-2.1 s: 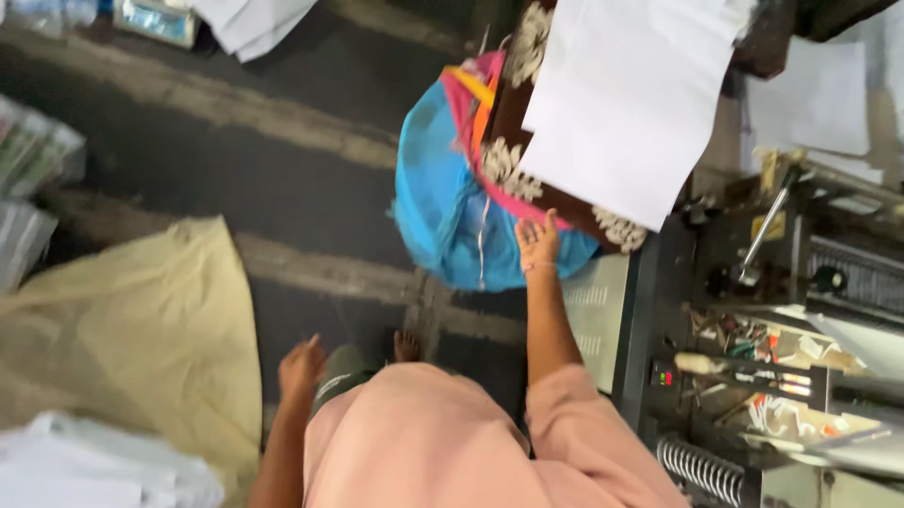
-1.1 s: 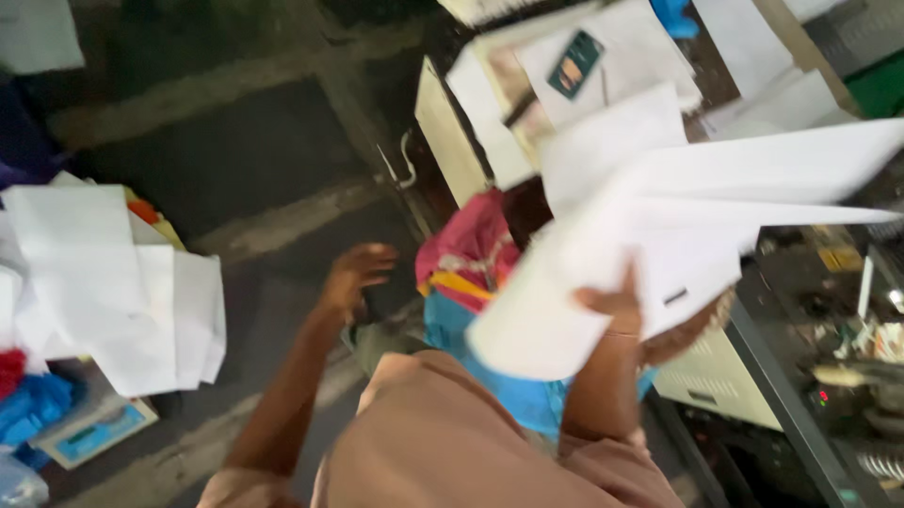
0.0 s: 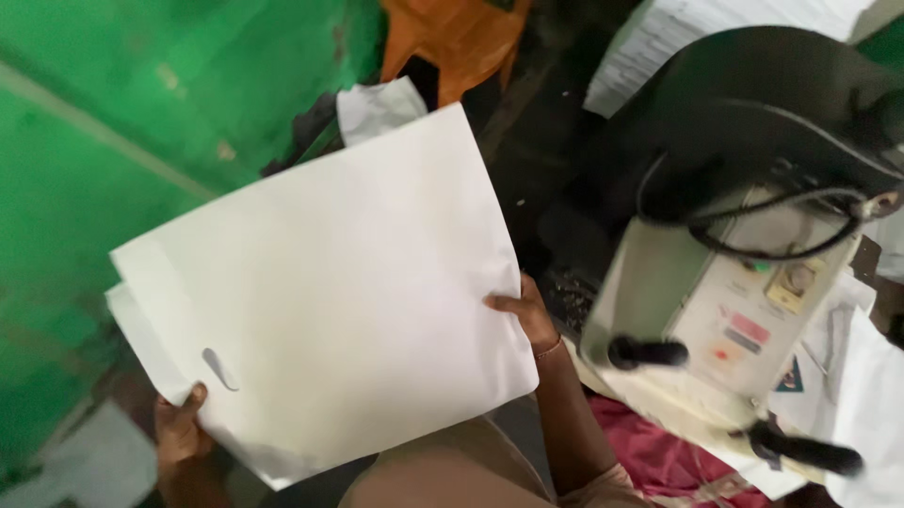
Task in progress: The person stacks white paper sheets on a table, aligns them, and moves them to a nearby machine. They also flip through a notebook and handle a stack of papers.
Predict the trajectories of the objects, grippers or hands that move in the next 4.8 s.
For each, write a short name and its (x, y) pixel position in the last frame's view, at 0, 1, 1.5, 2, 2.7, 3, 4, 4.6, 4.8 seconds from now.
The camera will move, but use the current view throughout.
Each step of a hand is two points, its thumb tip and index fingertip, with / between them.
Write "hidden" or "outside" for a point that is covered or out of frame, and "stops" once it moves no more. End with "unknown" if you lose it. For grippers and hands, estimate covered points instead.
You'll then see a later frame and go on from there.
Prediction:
few white die-cut bags: (332, 296) outside outside (826, 69) (787, 142) hidden hidden hidden hidden
stack of white die-cut bags: hidden (757, 159) (757, 159) (757, 157) (757, 153) (763, 150) (753, 134) stops
left hand: (205, 379)/(201, 367) outside outside (772, 43)/(760, 50) (767, 95)/(751, 98) (756, 85)/(748, 96) (747, 73)/(732, 80) (790, 84)/(771, 92) (782, 99)/(770, 102)
right hand: (487, 300)/(477, 274) outside outside (841, 137)/(826, 141) (763, 197)/(743, 225) (750, 174)/(727, 196) (736, 135)/(707, 155) (754, 163)/(726, 183) (773, 156)/(759, 177)

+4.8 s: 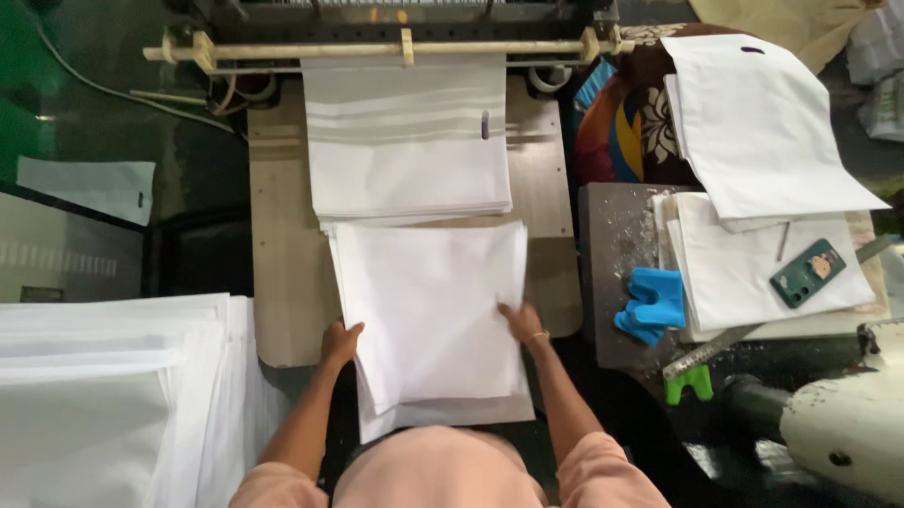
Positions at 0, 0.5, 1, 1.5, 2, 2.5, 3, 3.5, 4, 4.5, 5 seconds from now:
stack of white die-cut bags: (435, 322) (409, 262) (402, 252) (406, 250) (402, 231) (394, 254) (423, 310) (425, 307) (421, 306) (422, 304) (420, 275)
left hand: (367, 318)/(357, 320) (321, 311)/(317, 331) (314, 288)/(309, 301) (317, 251)/(307, 260) (325, 256)/(309, 257) (319, 244)/(302, 239) (352, 332)/(333, 330) (350, 347)/(339, 339) (352, 343)/(337, 341) (357, 310)/(353, 307) (333, 319)/(323, 306)
right hand: (490, 305)/(507, 298) (519, 291)/(527, 276) (534, 281)/(539, 265) (542, 274)/(531, 266) (524, 273)/(526, 255) (505, 264)/(519, 236) (489, 341)/(507, 327) (483, 351)/(513, 329) (486, 390)/(501, 383) (492, 329)/(508, 319) (501, 308)/(508, 299)

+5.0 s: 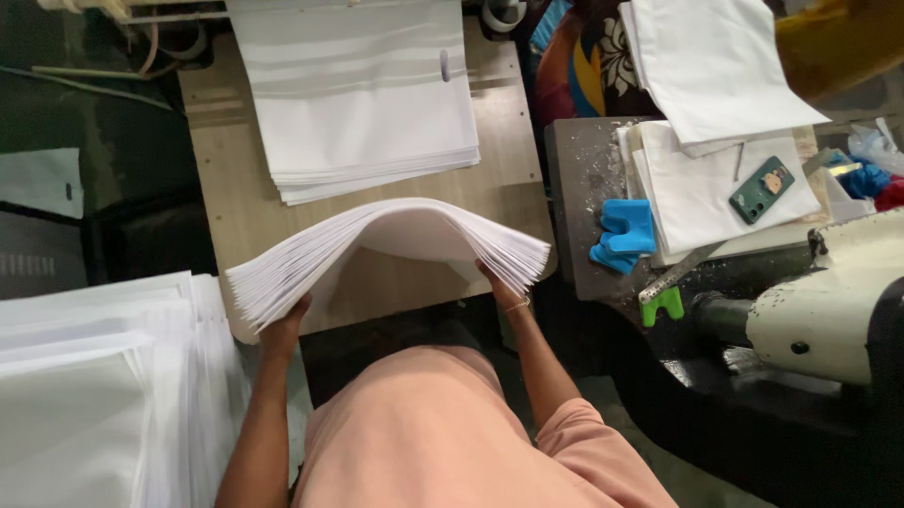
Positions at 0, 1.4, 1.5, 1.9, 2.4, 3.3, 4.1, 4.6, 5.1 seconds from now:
stack of white die-cut bags: (393, 237) (377, 271) (370, 282) (370, 284) (371, 273) (223, 74) outside outside (97, 434)
bundle of white die-cut bags: (78, 423) (78, 423) (78, 423) outside outside outside outside outside hidden
left hand: (307, 291)/(295, 279) (311, 304)/(281, 316) (301, 313)/(273, 325) outside outside (276, 313)/(257, 298) outside outside outside
right hand: (478, 262)/(484, 252) (420, 234)/(422, 222) (420, 238)/(423, 223) (421, 247)/(420, 231) (402, 227)/(399, 202) unknown

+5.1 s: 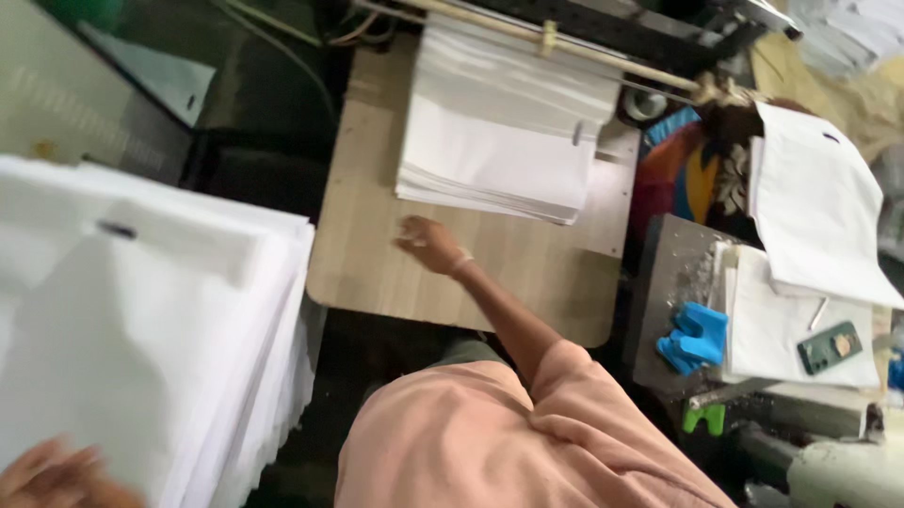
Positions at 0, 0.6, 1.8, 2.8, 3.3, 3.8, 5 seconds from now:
stack of white die-cut bags: (506, 127) (504, 132) (485, 249) (483, 234) (505, 251) (456, 255) (455, 274)
left hand: (75, 455)/(71, 453) (400, 160)/(380, 169) (411, 231)/(403, 224) (384, 242)/(374, 229) (383, 251)/(368, 237) (380, 260)/(354, 247) (455, 306)/(450, 292)
right hand: (397, 243)/(402, 224) (562, 192)/(568, 203) (549, 256)/(551, 255) (559, 287)/(564, 274) (550, 291)/(554, 278) (526, 267)/(524, 259) (518, 314)/(534, 302)

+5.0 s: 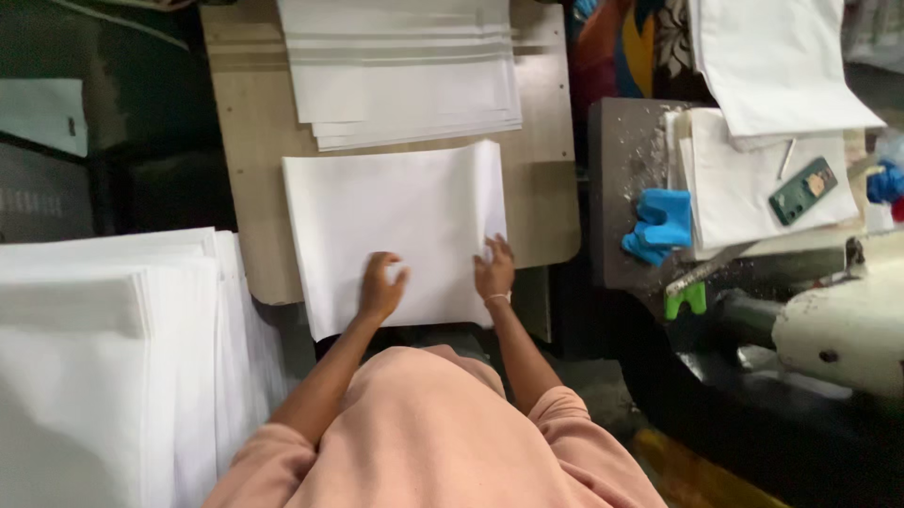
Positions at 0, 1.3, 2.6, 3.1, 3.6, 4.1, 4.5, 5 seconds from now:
stack of white die-cut bags: (395, 237) (523, 360) (393, 223) (424, 221) (438, 205) (452, 261) (519, 366) (567, 427)
left hand: (406, 270)/(397, 257) (115, 292)/(118, 223) (475, 271)/(470, 257) (492, 238)/(463, 206) (443, 183)/(436, 175) (440, 281)/(432, 276) (512, 378)/(502, 369) (574, 435)/(562, 422)
right hand: (476, 256)/(488, 239) (540, 221)/(545, 182) (485, 265)/(517, 261) (463, 283)/(484, 247) (540, 309)/(532, 309) (625, 419)/(614, 413) (686, 457)/(680, 459) outside

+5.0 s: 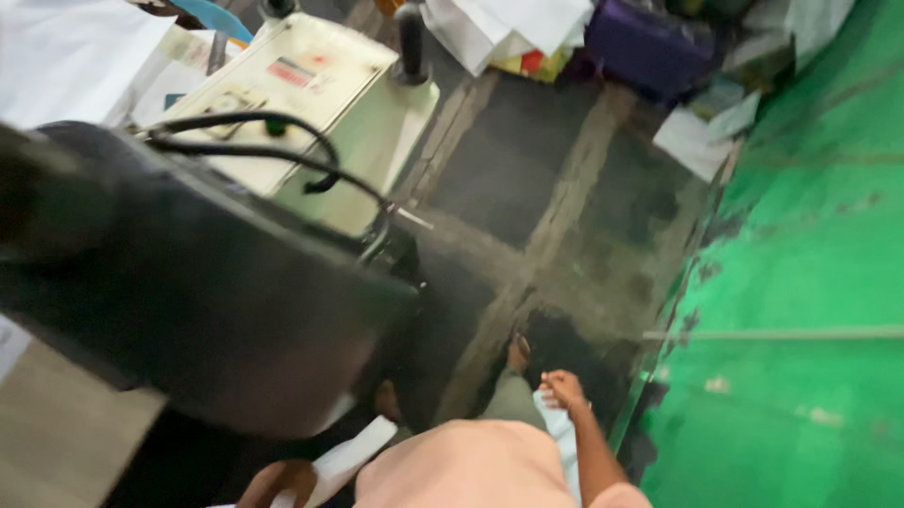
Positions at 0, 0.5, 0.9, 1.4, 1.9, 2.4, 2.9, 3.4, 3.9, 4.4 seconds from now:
stack of white die-cut bags: (339, 463) (485, 345) (506, 190) (420, 8) outside outside outside outside outside outside
left hand: (304, 488)/(301, 482) (492, 347)/(481, 345) (528, 187)/(516, 189) (418, 8)/(420, 30) outside outside outside outside outside outside
right hand: (536, 369)/(537, 373) (618, 244)/(615, 248) (536, 164)/(535, 171) outside outside outside outside outside outside outside

